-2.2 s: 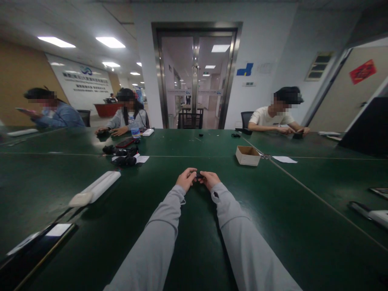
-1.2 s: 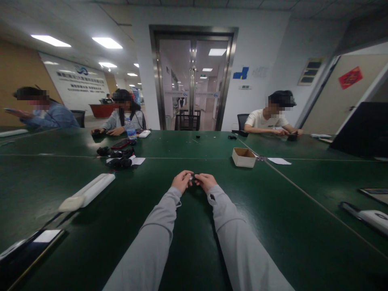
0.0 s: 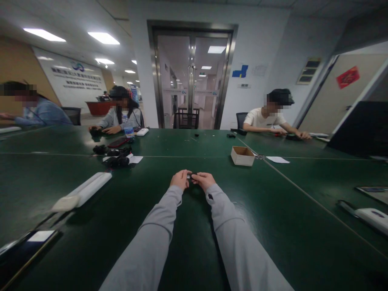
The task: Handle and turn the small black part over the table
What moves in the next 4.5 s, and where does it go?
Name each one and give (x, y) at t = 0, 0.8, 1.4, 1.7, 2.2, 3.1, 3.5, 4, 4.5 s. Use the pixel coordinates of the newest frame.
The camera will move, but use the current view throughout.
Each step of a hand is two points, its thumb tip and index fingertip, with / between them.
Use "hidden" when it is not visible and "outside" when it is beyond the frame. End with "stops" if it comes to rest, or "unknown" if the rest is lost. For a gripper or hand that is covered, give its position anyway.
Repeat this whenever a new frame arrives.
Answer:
left hand: (187, 170)/(191, 173) (190, 173)/(191, 170) (191, 175)/(190, 174) (190, 172)/(189, 178) (187, 170)/(186, 182) (191, 171)/(190, 175) (192, 173)/(191, 175) (188, 170)/(186, 182) (192, 177)/(191, 174)

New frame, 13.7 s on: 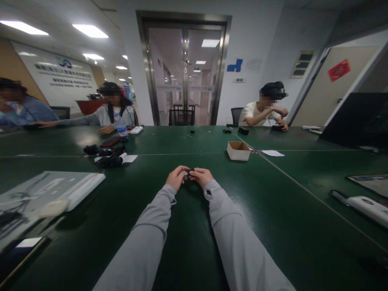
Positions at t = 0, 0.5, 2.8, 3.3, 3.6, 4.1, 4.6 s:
small black part: (189, 173) (190, 171) (350, 248) (225, 202) (193, 180) (189, 177) (185, 177)
right hand: (188, 172)/(190, 172) (189, 171)/(192, 171) (334, 248)/(328, 237) (220, 209)/(218, 201) (188, 185)/(189, 180) (181, 177)/(183, 173) (185, 179)/(186, 173)

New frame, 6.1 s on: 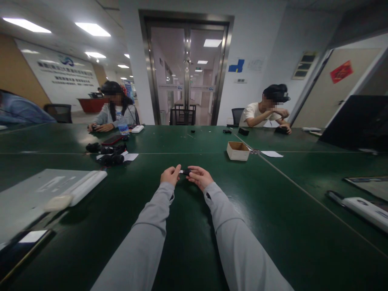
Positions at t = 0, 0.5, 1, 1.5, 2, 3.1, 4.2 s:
left hand: (180, 165)/(179, 175) (180, 165)/(179, 176) (181, 166)/(180, 174) (182, 167)/(182, 168) (183, 171)/(183, 167) (183, 172)/(181, 164) (182, 169)/(185, 168)

